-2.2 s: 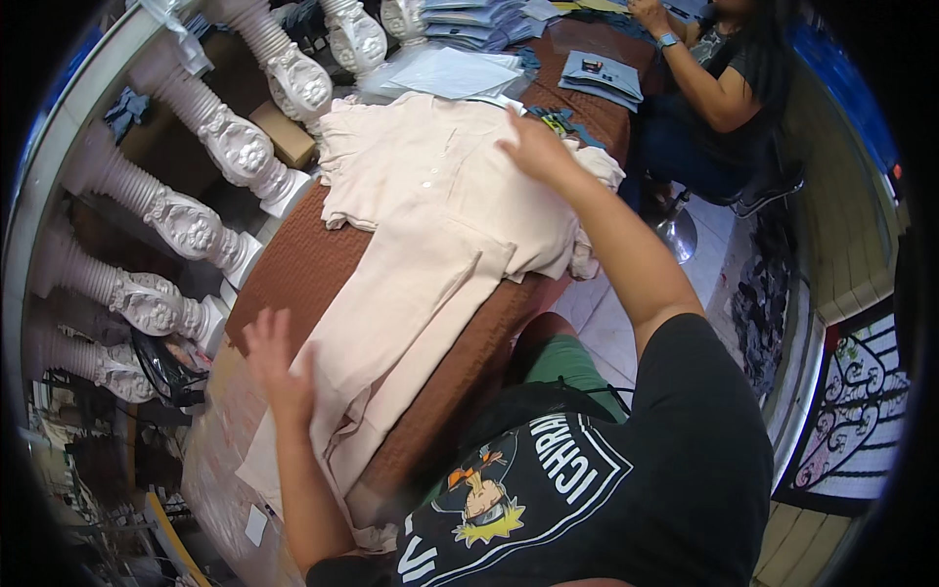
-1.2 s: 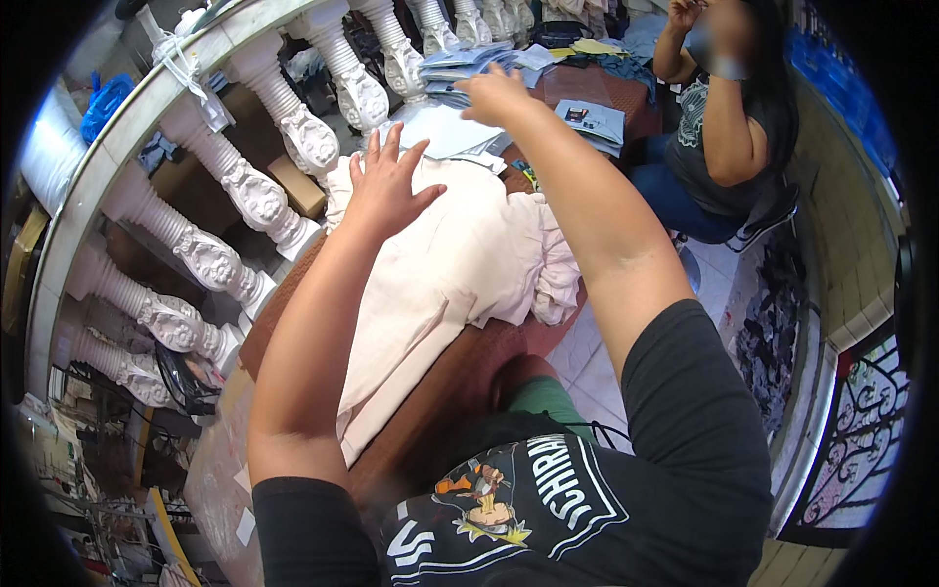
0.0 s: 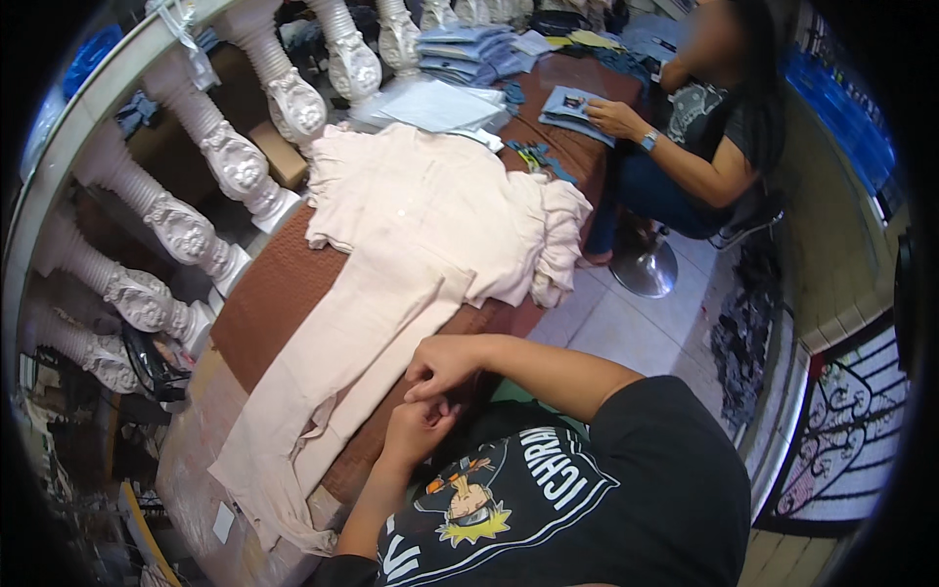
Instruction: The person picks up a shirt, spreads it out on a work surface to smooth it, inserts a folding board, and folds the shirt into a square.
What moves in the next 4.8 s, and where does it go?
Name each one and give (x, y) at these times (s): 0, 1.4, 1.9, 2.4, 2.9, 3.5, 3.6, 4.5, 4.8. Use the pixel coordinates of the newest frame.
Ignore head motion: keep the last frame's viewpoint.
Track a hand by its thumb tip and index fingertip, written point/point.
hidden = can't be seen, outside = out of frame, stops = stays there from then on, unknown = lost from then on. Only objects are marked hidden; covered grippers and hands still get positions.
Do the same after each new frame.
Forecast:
left hand: (455, 411)/(441, 413) (404, 415)/(392, 427) (384, 412)/(372, 416) outside outside outside outside (334, 516)/(340, 514) (264, 539)/(252, 535)
right hand: (414, 398)/(434, 385) (402, 388)/(423, 377) (402, 391)/(417, 378) (435, 496)/(432, 475) outside (401, 365)/(397, 343) (415, 352)/(413, 333) (399, 445)/(400, 428) (333, 479)/(315, 477)

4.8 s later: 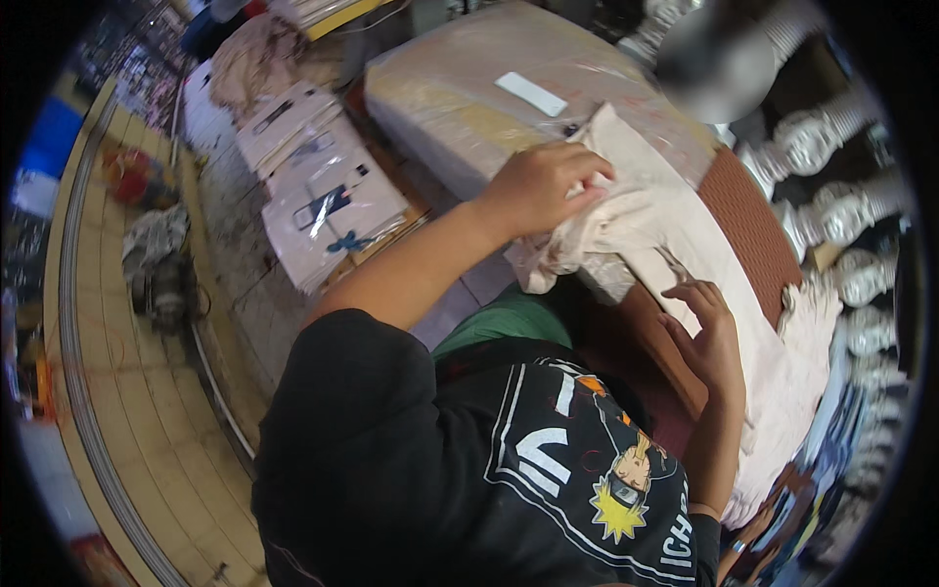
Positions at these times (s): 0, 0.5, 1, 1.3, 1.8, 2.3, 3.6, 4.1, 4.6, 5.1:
left hand: (597, 189)/(603, 171) (321, 232)/(315, 229) (340, 245)/(324, 198) (274, 214)/(265, 211) (334, 88)/(326, 87) (715, 224)/(710, 212) (546, 255)/(522, 234) (672, 301)/(702, 277) (288, 537)/(350, 542) (263, 562)/(340, 546)
right hand: (667, 318)/(674, 298) (628, 302)/(633, 287) (507, 295)/(474, 246) (521, 287)/(519, 254) (789, 269)/(793, 270) (754, 290)/(757, 276) (656, 331)/(662, 334) (665, 290)/(674, 284) (679, 354)/(685, 351) (681, 384)/(686, 380)

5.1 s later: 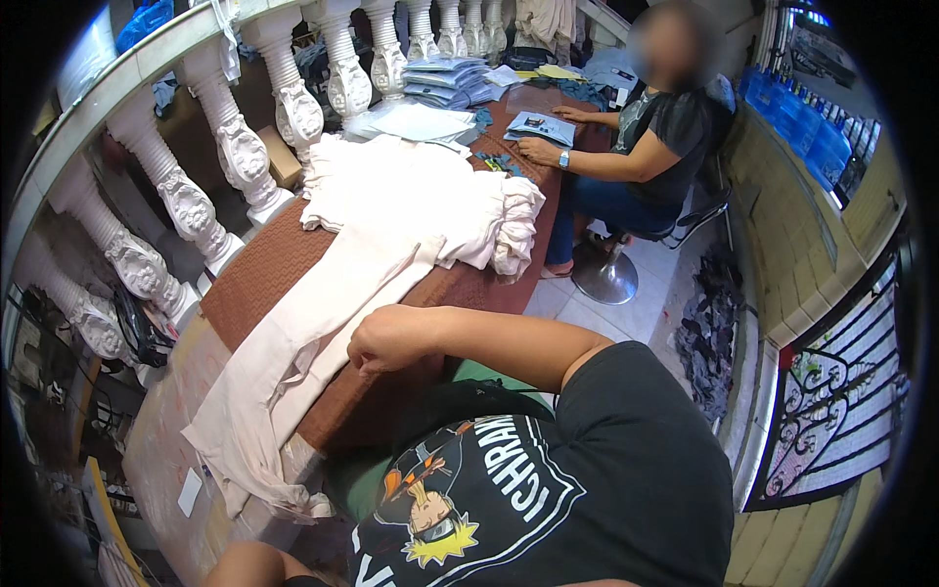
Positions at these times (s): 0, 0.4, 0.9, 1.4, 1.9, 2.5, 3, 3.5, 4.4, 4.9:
right hand: (369, 376)/(369, 366) (395, 363)/(394, 352) (343, 341)/(336, 333) (330, 303)/(302, 256) (380, 207)/(404, 167) (371, 258)/(371, 231) (366, 242)/(361, 208) (363, 224)/(373, 180) (354, 225)/(360, 184) (291, 262)/(292, 246)

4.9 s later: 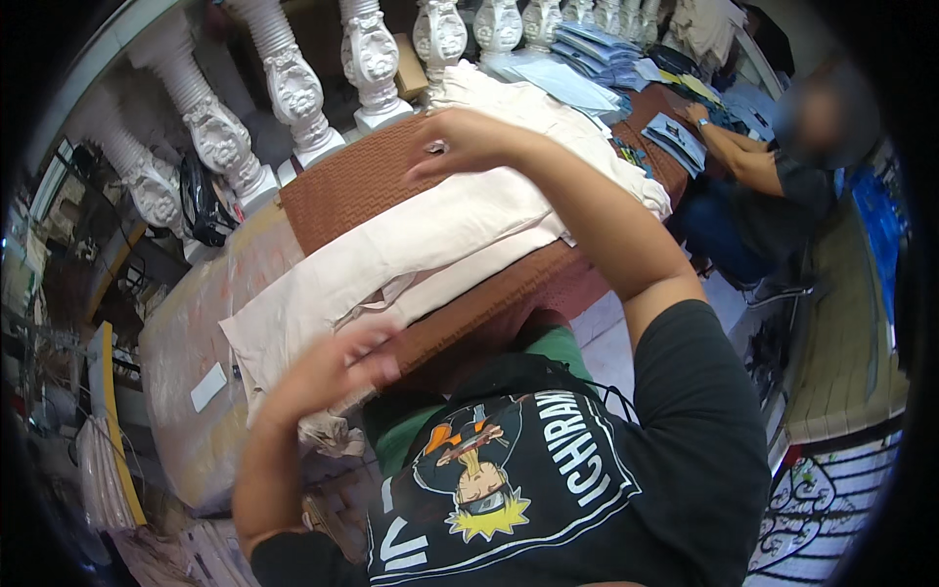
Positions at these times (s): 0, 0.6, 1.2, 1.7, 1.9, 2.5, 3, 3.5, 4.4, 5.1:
pale pink long-sleeved shirt: (374, 276) (374, 276) (374, 276) (374, 276) (374, 276) (374, 276) (374, 276) (374, 276) (355, 293) (347, 306)
left hand: (392, 375)/(399, 334) (426, 326)/(432, 316) (425, 418)/(424, 412) (418, 416)/(414, 414) (416, 418)/(411, 416) (417, 414)/(411, 413) (414, 414)/(409, 413) (411, 412)/(408, 410) (357, 436)/(325, 443) (292, 441)/(303, 414)
right hand: (415, 182)/(417, 164) (503, 125)/(523, 122) (547, 147)/(567, 149) (519, 138)/(534, 141) (525, 83)/(536, 87) (545, 106)/(555, 105) (551, 97)/(558, 97) (562, 55)/(571, 57) (397, 430)/(386, 423) (400, 464)/(315, 438)

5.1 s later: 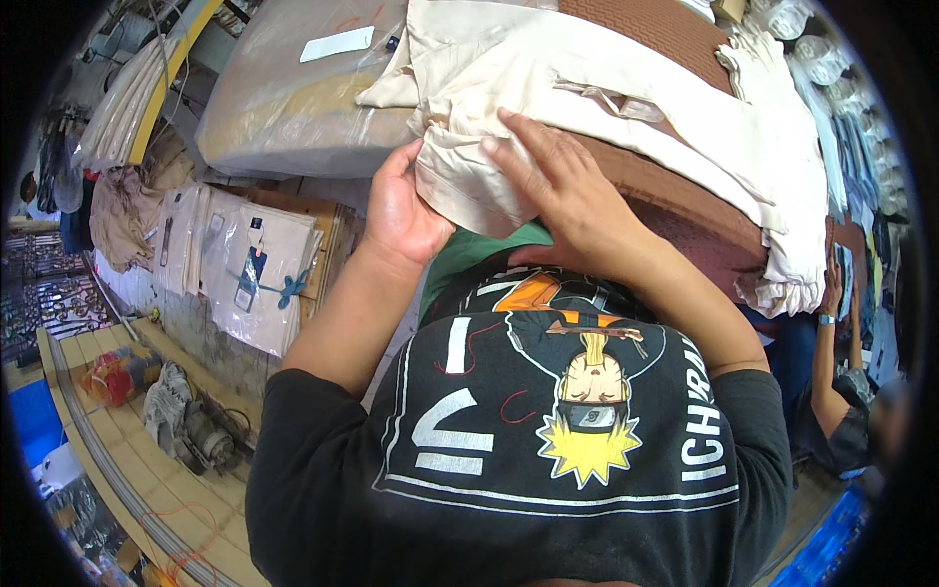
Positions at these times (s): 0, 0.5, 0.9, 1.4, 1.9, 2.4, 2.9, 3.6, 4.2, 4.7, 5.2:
pale pink long-sleeved shirt: (587, 85) (614, 92) (596, 92) (581, 82) (617, 98) (594, 98) (600, 104) (567, 96) (580, 103) (579, 93) (572, 82)
left hand: (422, 138)/(463, 124) (428, 94)/(458, 101) (510, 76)/(525, 56) (510, 33)/(510, 14) outside (512, 37)/(500, 42) (571, 36)/(568, 11) (495, 20)/(470, 6) (442, 23)/(458, 11) (451, 33)/(453, 26) (426, 38)/(414, 44)
right hand: (518, 256)/(484, 150) (570, 91)/(559, 81) (603, 75)/(588, 69) (573, 79)/(578, 68) (543, 12)/outside (651, 27)/(649, 38) (669, 77)/(676, 83) (630, 97)/(638, 67) (652, 73)/(666, 82) (651, 59)/(656, 68) (633, 10)/(628, 19)

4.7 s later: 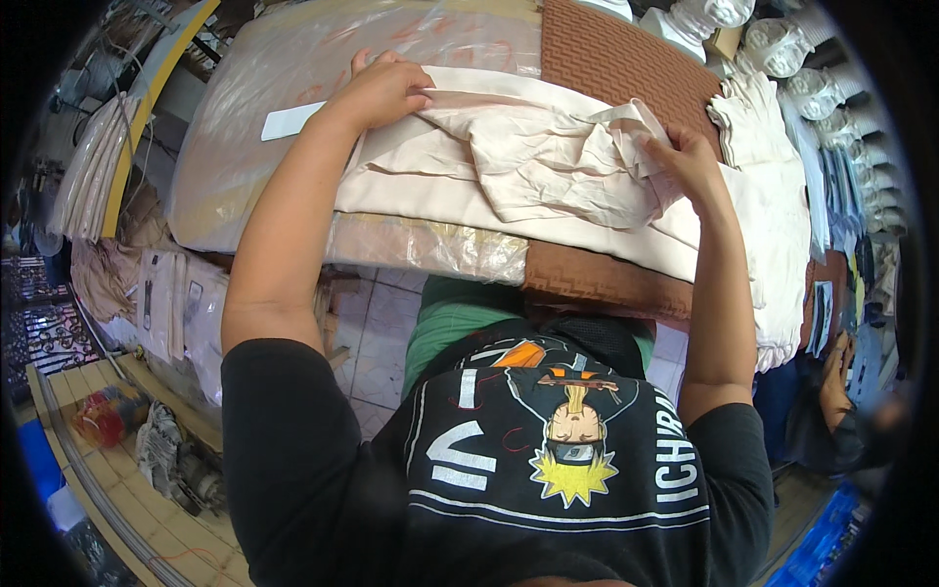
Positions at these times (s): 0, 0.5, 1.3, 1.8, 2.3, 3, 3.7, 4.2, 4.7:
pale pink long-sleeved shirt: (558, 169) (550, 161) (560, 174) (554, 175) (547, 172) (618, 192) (614, 188) (580, 171) (569, 175)
left hand: (420, 105)/(424, 94) (394, 110)/(381, 114) (537, 164)/(529, 122) (435, 96)/(404, 69) (377, 66)/(370, 54) (501, 53)/(503, 36) (685, 191)/(687, 171) (683, 178)/(672, 184) (653, 208)/(651, 175)
right hand: (639, 138)/(643, 143) (627, 88)/(619, 96) (629, 142)/(642, 126) (568, 167)/(587, 127) (567, 168)/(586, 129) (723, 191)/(736, 179) (747, 243)/(749, 233) (757, 207)/(756, 181) (740, 242)/(744, 223)

